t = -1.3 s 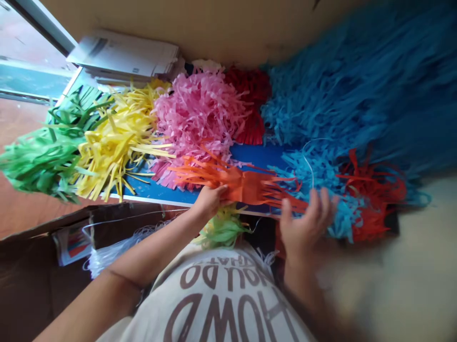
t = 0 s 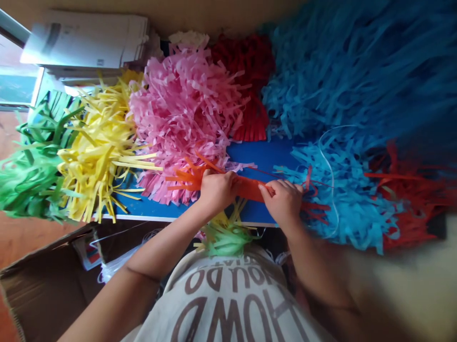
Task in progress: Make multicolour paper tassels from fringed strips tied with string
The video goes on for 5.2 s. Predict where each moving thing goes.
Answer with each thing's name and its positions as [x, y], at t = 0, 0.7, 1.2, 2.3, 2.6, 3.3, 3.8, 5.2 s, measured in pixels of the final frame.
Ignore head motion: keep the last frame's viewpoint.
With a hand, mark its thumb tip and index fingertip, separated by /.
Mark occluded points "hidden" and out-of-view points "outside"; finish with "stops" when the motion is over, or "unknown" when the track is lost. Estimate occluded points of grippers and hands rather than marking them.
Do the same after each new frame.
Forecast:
left hand: [237, 180]/[233, 182] [242, 193]/[245, 195] [239, 199]/[244, 196] [239, 178]/[233, 176] [243, 186]/[239, 186] [235, 183]/[234, 184] [237, 180]/[231, 182] [236, 184]/[234, 184]
right hand: [262, 184]/[267, 192] [255, 202]/[254, 201] [259, 197]/[261, 201] [268, 183]/[272, 188] [258, 187]/[259, 192] [270, 188]/[269, 191] [271, 184]/[273, 190] [268, 185]/[269, 189]

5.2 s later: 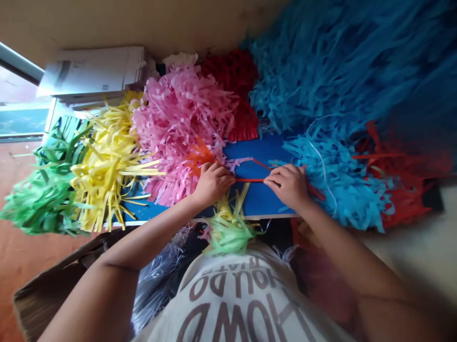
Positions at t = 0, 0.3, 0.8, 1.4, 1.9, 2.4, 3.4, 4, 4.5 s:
orange fringed paper strip: [249, 181] [250, 181] [249, 178] [252, 220] [240, 252] [237, 234] [226, 240] [233, 245] [234, 245]
left hand: [235, 181]/[234, 182] [235, 178]/[232, 178] [246, 182]/[242, 183] [247, 223]/[261, 224] [248, 222]/[249, 224] [253, 216]/[255, 214] [232, 209]/[232, 204] [245, 215]/[246, 214] [250, 215]/[251, 211]
right hand: [265, 179]/[267, 183] [267, 178]/[268, 182] [256, 179]/[257, 185] [256, 222]/[254, 225] [254, 226]/[256, 214] [256, 207]/[259, 209] [249, 201]/[249, 200] [259, 207]/[266, 202] [258, 211]/[262, 209]

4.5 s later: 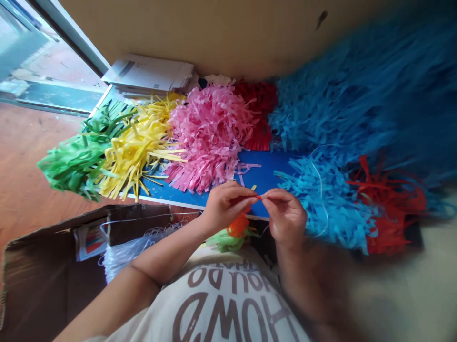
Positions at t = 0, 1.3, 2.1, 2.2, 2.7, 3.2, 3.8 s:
orange fringed paper strip: [239, 222] [238, 221] [238, 214] [237, 216] [238, 215] [240, 218] [204, 217]
left hand: [258, 199]/[258, 197] [254, 197]/[256, 197] [255, 192]/[255, 190] [258, 191]/[258, 186] [256, 187]/[257, 187] [252, 195]/[251, 196] [218, 191]/[216, 193]
right hand: [264, 200]/[267, 198] [261, 199]/[263, 196] [261, 191]/[260, 190] [260, 189]/[260, 187] [264, 187]/[266, 184] [273, 188]/[271, 185] [341, 147]/[342, 151]

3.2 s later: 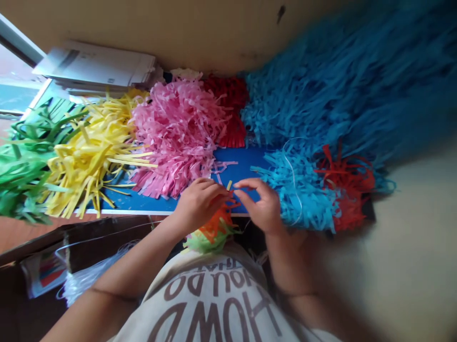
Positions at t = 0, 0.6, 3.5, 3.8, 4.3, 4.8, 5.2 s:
orange fringed paper strip: [217, 220] [176, 226] [196, 213] [196, 214] [210, 234] stops
blue fringed paper strip: hidden hidden hidden hidden [298, 193] [370, 192] [393, 152]
white string: [293, 178] [292, 179] [265, 243] [258, 237] [255, 242] stops
left hand: [225, 196]/[225, 196] [186, 198]/[183, 200] [249, 244]/[249, 241] [253, 244]/[256, 241] [293, 227]/[295, 216] [300, 219]/[295, 198] [338, 200]/[341, 191]
right hand: [246, 186]/[244, 183] [307, 140]/[309, 144] [313, 208]/[308, 206] [297, 203]/[298, 200] [303, 198]/[308, 203] [425, 188]/[434, 188] [376, 128]/[376, 124]

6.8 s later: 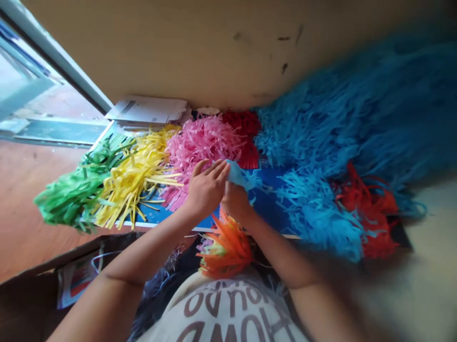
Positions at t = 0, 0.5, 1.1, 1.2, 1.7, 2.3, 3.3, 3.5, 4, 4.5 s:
blue fringed paper strip: [238, 176] [266, 201] [253, 197] [252, 196] [249, 193] [251, 192] [252, 191] [250, 191] [249, 190] [253, 189]
left hand: [223, 176]/[234, 167] [250, 210]/[256, 203] [243, 197]/[243, 194] [242, 194]/[241, 194] [241, 188]/[239, 191] [241, 186]/[240, 185] [239, 193]/[240, 195] [239, 190]/[237, 192] [239, 189]/[237, 187] [247, 194]/[244, 195]
right hand: [224, 187]/[221, 174] [317, 212]/[317, 216] [263, 197]/[262, 202] [260, 194]/[261, 198] [256, 189]/[259, 193] [261, 187]/[265, 188] [262, 195]/[261, 197] [262, 191]/[264, 196] [262, 187]/[267, 190] [260, 189]/[260, 193]

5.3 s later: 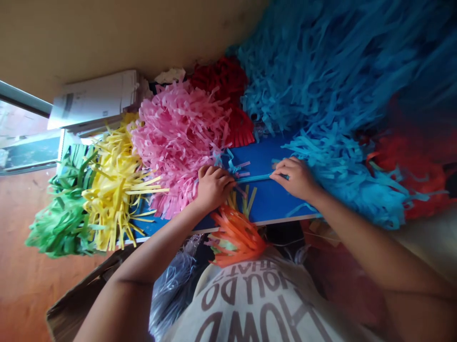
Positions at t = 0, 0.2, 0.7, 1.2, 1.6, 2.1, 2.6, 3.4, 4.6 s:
blue fringed paper strip: [253, 178] [253, 178] [251, 177] [252, 174] [249, 175] [254, 178] [252, 178] [278, 205] [250, 199]
left hand: [236, 181]/[233, 181] [236, 178]/[232, 180] [244, 181]/[241, 184] [244, 178]/[244, 179] [244, 178]/[244, 180] [240, 180]/[238, 180] [246, 182]/[248, 182] [266, 199]/[262, 195] [253, 208]/[251, 208]
right hand: [271, 174]/[272, 177] [270, 173]/[274, 177] [261, 177]/[262, 182] [261, 174]/[262, 178] [256, 175]/[259, 179] [268, 174]/[270, 177] [262, 175]/[262, 179] [280, 210]/[278, 206] [254, 197]/[256, 197]

